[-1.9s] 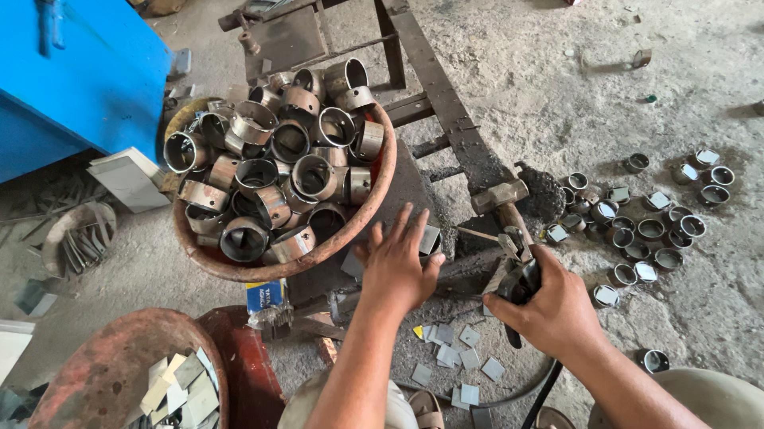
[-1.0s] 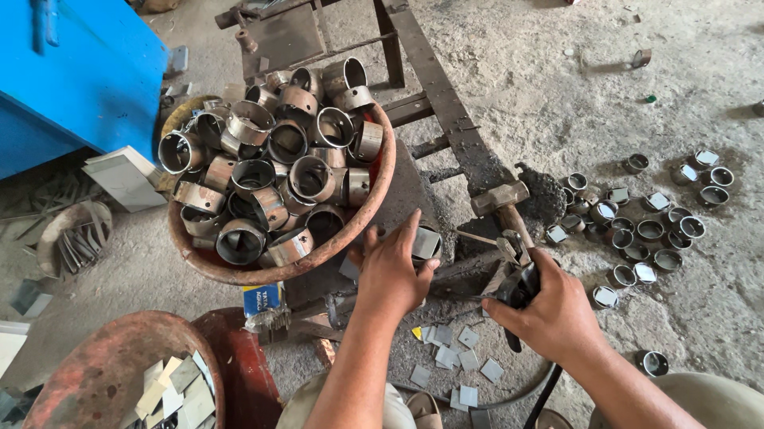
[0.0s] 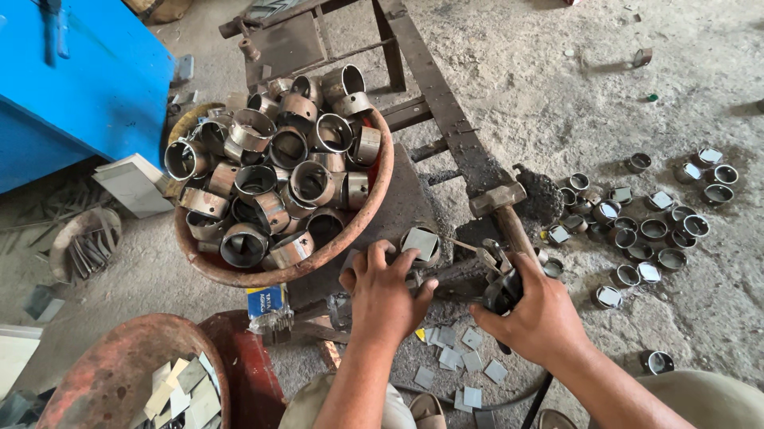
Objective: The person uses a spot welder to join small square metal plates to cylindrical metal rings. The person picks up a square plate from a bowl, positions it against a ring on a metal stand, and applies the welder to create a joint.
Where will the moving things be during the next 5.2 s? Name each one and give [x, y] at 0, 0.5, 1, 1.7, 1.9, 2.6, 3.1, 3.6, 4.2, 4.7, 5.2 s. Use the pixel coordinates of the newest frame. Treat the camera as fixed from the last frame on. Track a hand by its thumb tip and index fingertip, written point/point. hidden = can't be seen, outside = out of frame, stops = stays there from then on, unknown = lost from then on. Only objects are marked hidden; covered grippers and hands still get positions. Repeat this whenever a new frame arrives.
black welding electrode holder: [504, 288] [501, 289] [500, 291] [475, 310] [470, 311] [465, 309] [562, 264] [577, 252] [589, 251] [594, 268] [580, 258]
cylindrical metal ring: [420, 247] [420, 247] [420, 247] [420, 247] [420, 247] [423, 245] [425, 244] [421, 240] [470, 246] hidden hidden
small square metal plate: [420, 243] hidden hidden [414, 242] [414, 242] [420, 241] [424, 241] [421, 238] [469, 246] hidden hidden
cylindrical metal ring: [252, 130] [252, 130] [252, 130] [252, 130] [252, 130] [252, 130] [252, 130] [252, 130] [252, 130] [252, 130] [237, 124]
left hand: [432, 290]/[415, 253] [430, 289]/[418, 265] [432, 285]/[417, 248] [378, 264]/[370, 228] [370, 263]/[364, 229] [371, 266]/[366, 236] [437, 267]/[411, 212] [428, 254]/[416, 195] [474, 271]/[467, 215] [370, 146]/[365, 129] [245, 150]/[256, 138]
right hand: [474, 312]/[514, 260] [472, 311]/[502, 267] [470, 313]/[499, 278] [447, 332]/[475, 271] [441, 332]/[469, 273] [438, 332]/[461, 293] [511, 268]/[547, 242] [538, 254]/[573, 232] [566, 251]/[557, 236] [590, 229]/[583, 233] [582, 211]/[569, 234]

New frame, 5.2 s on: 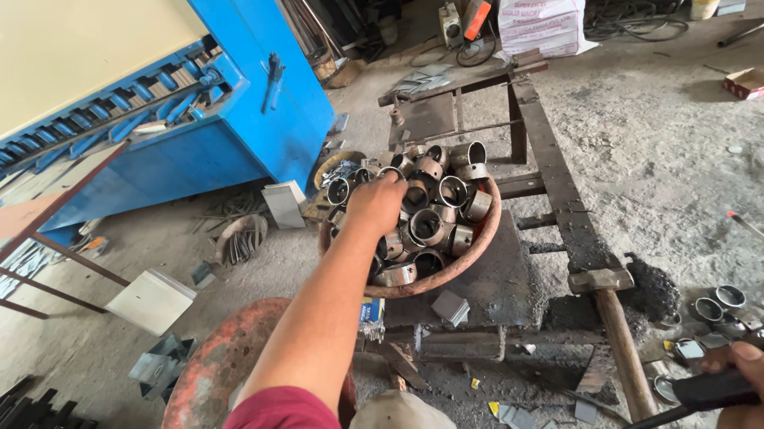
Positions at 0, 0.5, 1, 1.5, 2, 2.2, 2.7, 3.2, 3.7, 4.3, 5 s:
black welding electrode holder: [719, 389] [743, 404] [733, 386] [721, 384] [707, 382] [697, 381] [646, 380] [610, 382] [603, 389] [601, 386] [610, 385]
cylindrical metal ring: [390, 180] [412, 205] [506, 318] stops
small square metal plate: hidden hidden hidden [456, 316] [456, 315] [462, 315] [517, 314] [514, 313] [517, 314] stops
left hand: [391, 200]/[401, 192] [415, 216]/[406, 199] [499, 311]/[490, 305] [459, 336]/[442, 314] [455, 332]/[447, 316] [465, 327]/[456, 313] [520, 335]/[505, 313] [520, 332]/[497, 299] [520, 340]/[512, 326] stops
right hand: [727, 333]/[707, 356] [753, 360]/[741, 363] [693, 367]/[724, 355] [674, 367]/[712, 353] [669, 368]/[702, 350] [656, 373]/[693, 350] [604, 383]/[643, 362] [571, 395]/[613, 379] [564, 398]/[613, 369] [562, 398]/[598, 375] [567, 390]/[616, 363]

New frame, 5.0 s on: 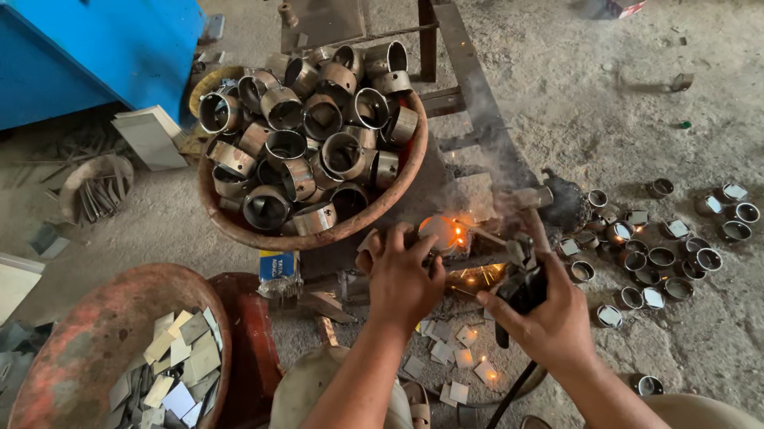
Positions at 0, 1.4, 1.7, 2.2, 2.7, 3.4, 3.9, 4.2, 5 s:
black welding electrode holder: [522, 286] [490, 300] [609, 269] [654, 251] [645, 262] [650, 252] [647, 251] [645, 255] [645, 260]
cylindrical metal ring: [443, 236] hidden [444, 237] [444, 230] [561, 203] hidden hidden hidden hidden
small square metal plate: [441, 232] hidden [444, 234] [442, 227] [560, 192] hidden hidden hidden hidden
cylindrical metal ring: [387, 58] [387, 58] [387, 58] [387, 58] [387, 58] [396, 53] [391, 61] [429, 172] [453, 225]
left hand: [436, 261]/[432, 240] [400, 246]/[397, 221] [444, 263]/[442, 207] [441, 251]/[443, 192] [573, 230]/[574, 177] [383, 61]/[388, 55] [385, 64]/[368, 55] [434, 190]/[415, 167] [427, 225]/[410, 215]
right hand: [485, 298]/[526, 265] [452, 319]/[484, 266] [623, 230]/[614, 224] [702, 207]/[656, 215] [678, 236]/[668, 223] [698, 214]/[645, 219] [693, 212]/[640, 216] [697, 211]/[642, 216] [684, 217]/[646, 225]

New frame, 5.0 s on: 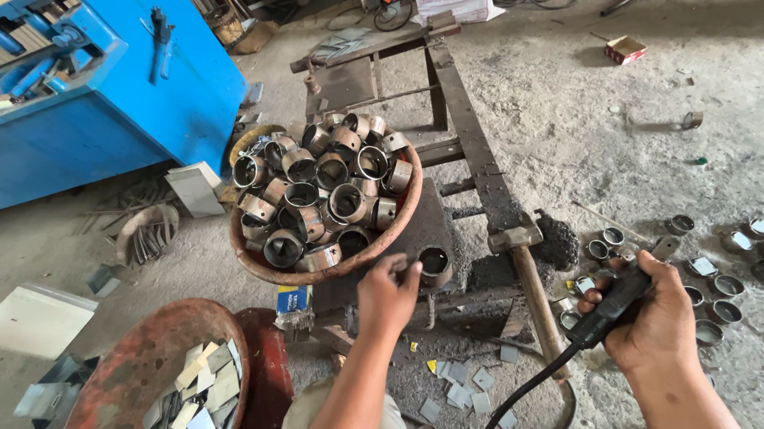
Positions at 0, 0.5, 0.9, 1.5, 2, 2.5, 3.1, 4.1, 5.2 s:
black welding electrode holder: [618, 298] [601, 302] [598, 303] [537, 315] [516, 320] [509, 323] [506, 317] [494, 317] [468, 324]
small square metal plate: hidden [381, 282] [379, 281] [432, 263] [435, 263] [435, 264] hidden [431, 260] hidden
left hand: [416, 267]/[402, 258] [384, 299]/[371, 281] [388, 294]/[372, 275] [439, 281]/[418, 259] [442, 284]/[431, 272] [445, 295]/[433, 275] [442, 287]/[433, 270] [410, 288]/[392, 243] [378, 278]/[358, 247]
right hand: [648, 256]/[616, 264] [625, 261]/[601, 266] [619, 260]/[596, 266] [513, 307]/[532, 312] [477, 328]/[516, 329] [473, 331]/[511, 319] [471, 328]/[504, 302] [462, 339]/[500, 288] [435, 346]/[461, 292]

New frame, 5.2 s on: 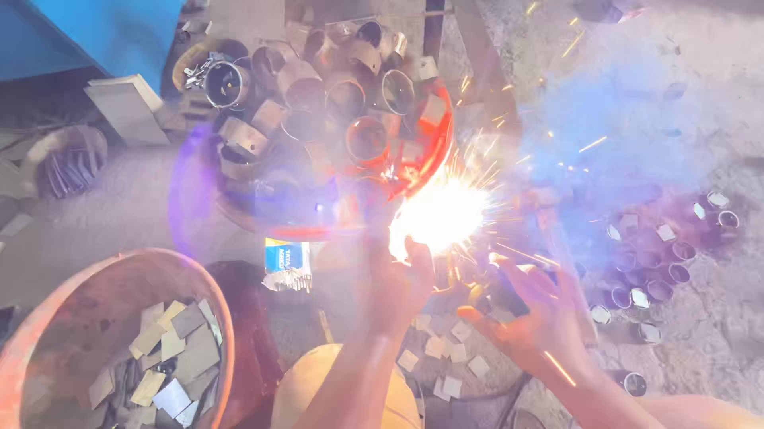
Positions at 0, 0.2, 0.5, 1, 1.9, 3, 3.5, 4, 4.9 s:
black welding electrode holder: [507, 290] [514, 286] [712, 252] [736, 253] [740, 241] [694, 243] [761, 352] outside outside
hammer with wooden handle: [555, 238] [555, 238] [555, 238] [555, 238] [555, 238] [555, 238] [555, 238] [555, 238] [551, 203]
cylindrical metal ring: [366, 139] [366, 139] [366, 139] [366, 139] [363, 123] [455, 221] [452, 232] [446, 220] [455, 219]
left hand: [411, 236]/[394, 197] [420, 236]/[412, 196] [472, 241]/[469, 188] [477, 221]/[483, 173] [379, 147]/[369, 138] [450, 233]/[438, 209] [454, 242]/[435, 220] [448, 234]/[431, 214] [454, 236]/[433, 214]
right hand: [465, 312]/[501, 255] [479, 304]/[508, 260] [739, 220]/[678, 208] [704, 214]/[674, 215] [722, 210]/[678, 205] [661, 222]/[645, 222] unknown

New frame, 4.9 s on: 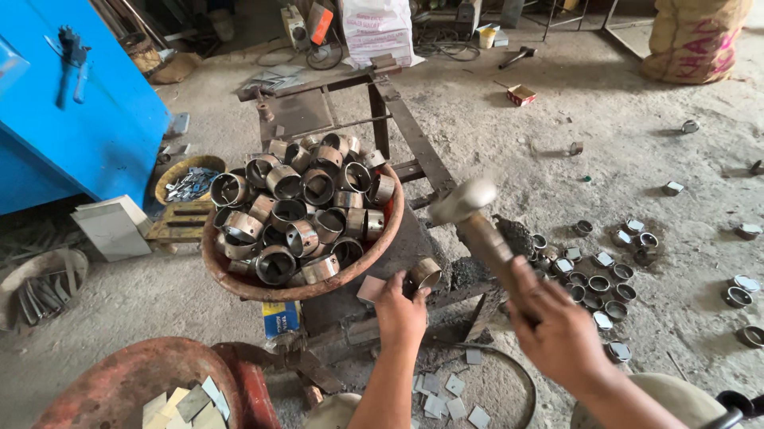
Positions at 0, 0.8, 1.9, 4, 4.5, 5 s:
hammer with wooden handle: [487, 242] [502, 276] [498, 269] [505, 274] stops
small square metal plate: hidden hidden [374, 292] [429, 275] stops
left hand: [427, 287]/[406, 272] [419, 284]/[405, 277] [386, 303]/[369, 289] [428, 294]/[417, 272] [433, 298]/[425, 283] [434, 309]/[426, 286]
right hand: [516, 306]/[525, 256] [506, 309]/[519, 278] [514, 301]/[532, 270] unknown

